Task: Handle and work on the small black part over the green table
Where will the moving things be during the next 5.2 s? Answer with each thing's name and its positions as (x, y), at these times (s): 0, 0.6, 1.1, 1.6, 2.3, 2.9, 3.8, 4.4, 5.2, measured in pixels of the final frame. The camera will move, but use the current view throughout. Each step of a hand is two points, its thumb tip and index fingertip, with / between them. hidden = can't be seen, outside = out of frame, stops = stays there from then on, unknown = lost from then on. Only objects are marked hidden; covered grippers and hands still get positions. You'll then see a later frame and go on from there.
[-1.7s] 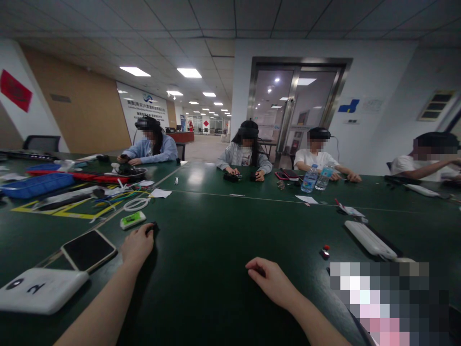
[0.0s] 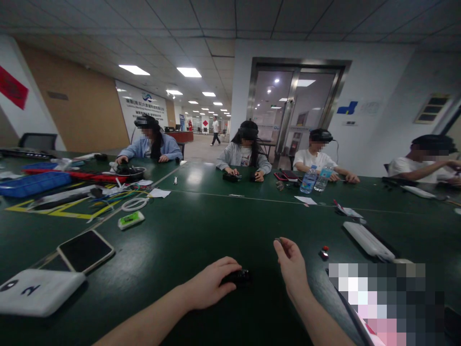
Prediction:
small black plastic device: (238, 277) (238, 277) (237, 275) (237, 277) (230, 261) (146, 228) stops
tiny dark gray insert: (277, 240) (274, 240) (243, 272) hidden hidden hidden hidden hidden hidden
left hand: (234, 289)/(246, 271) (234, 289)/(245, 269) (233, 289)/(241, 262) (234, 288)/(242, 275) (223, 273)/(238, 267) (143, 230)/(143, 224) stops
right hand: (276, 241)/(277, 239) (273, 243)/(275, 240) (244, 280)/(241, 274) (244, 288)/(240, 281) (245, 282)/(243, 268) (252, 270)/(248, 267) stops

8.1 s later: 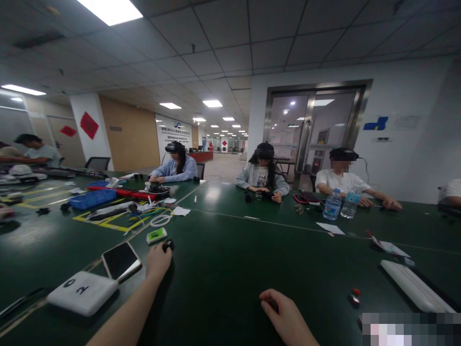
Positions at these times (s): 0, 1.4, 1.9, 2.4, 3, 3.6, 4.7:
small black plastic device: (168, 246) (168, 247) (168, 247) (168, 248) (249, 311) (244, 307) (242, 306)
tiny dark gray insert: hidden hidden hidden hidden (251, 314) (281, 274) (283, 274)
right hand: (263, 303)/(258, 302) (264, 301)/(258, 294) (265, 301)/(258, 294) (264, 301)/(258, 295) (255, 328)/(249, 305) (279, 277)/(278, 274) (281, 275)/(283, 272)

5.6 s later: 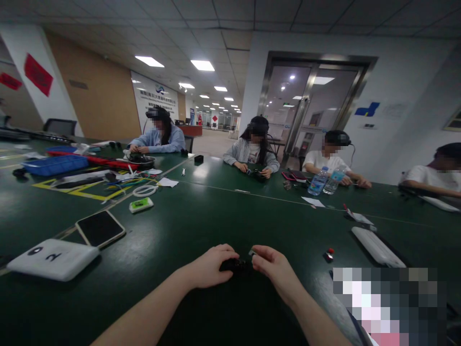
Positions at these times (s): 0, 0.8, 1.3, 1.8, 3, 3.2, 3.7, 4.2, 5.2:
small black plastic device: (234, 265) (235, 264) (236, 266) (203, 226) (160, 218) stops
tiny dark gray insert: (252, 253) (240, 267) hidden hidden hidden hidden hidden hidden hidden
left hand: (231, 276)/(243, 264) (230, 274)/(242, 260) (232, 277)/(247, 277) (196, 232)/(205, 226) (159, 219)/(158, 215) stops
right hand: (252, 257)/(251, 248) (242, 277)/(236, 269) (242, 278)/(237, 272) (251, 261)/(247, 254) (249, 265)/(244, 261) stops

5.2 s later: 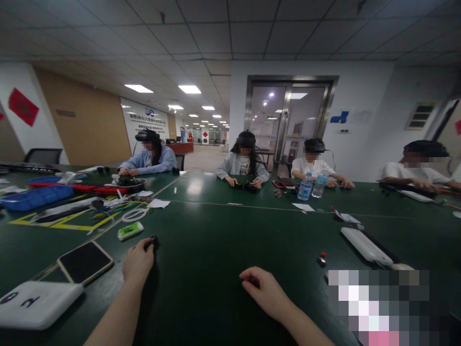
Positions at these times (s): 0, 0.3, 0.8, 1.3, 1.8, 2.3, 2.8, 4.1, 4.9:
small black plastic device: (152, 242) (152, 242) (153, 242) (153, 243) (152, 242) (152, 243) (231, 278) (229, 283) (228, 283)
tiny dark gray insert: hidden hidden hidden hidden hidden hidden (233, 278) (274, 247) (239, 276)
left hand: (151, 243)/(149, 240) (150, 244)/(150, 241) (151, 244)/(149, 241) (150, 244)/(149, 241) (150, 244)/(149, 241) (152, 245)/(146, 242) (224, 288)/(231, 273) (226, 294)/(238, 280) (226, 296)/(240, 283)
right hand: (244, 285)/(239, 279) (245, 284)/(239, 279) (244, 284)/(239, 279) (245, 284)/(239, 280) (245, 284)/(239, 279) (246, 285)/(239, 280) (246, 279)/(240, 270) (274, 249)/(276, 244) (239, 284)/(235, 274)

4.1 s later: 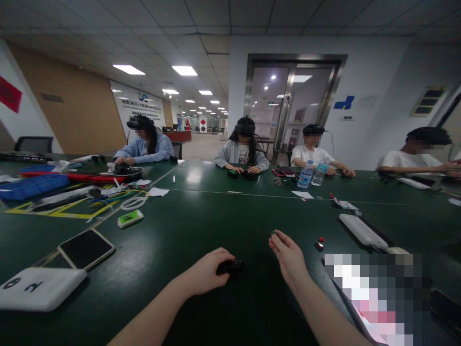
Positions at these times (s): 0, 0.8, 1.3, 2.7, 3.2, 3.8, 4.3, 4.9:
small black plastic device: (230, 266) (228, 266) (230, 267) (231, 269) (171, 227) (149, 231) stops
tiny dark gray insert: (274, 233) (239, 260) hidden hidden hidden hidden hidden hidden
left hand: (227, 277)/(238, 264) (227, 279)/(240, 266) (228, 277)/(239, 267) (228, 278)/(237, 272) (167, 232)/(171, 225) (146, 233)/(145, 228) stops
right hand: (273, 235)/(275, 230) (240, 268)/(235, 258) (238, 273)/(231, 265) (238, 278)/(233, 272) (248, 262)/(244, 256) stops

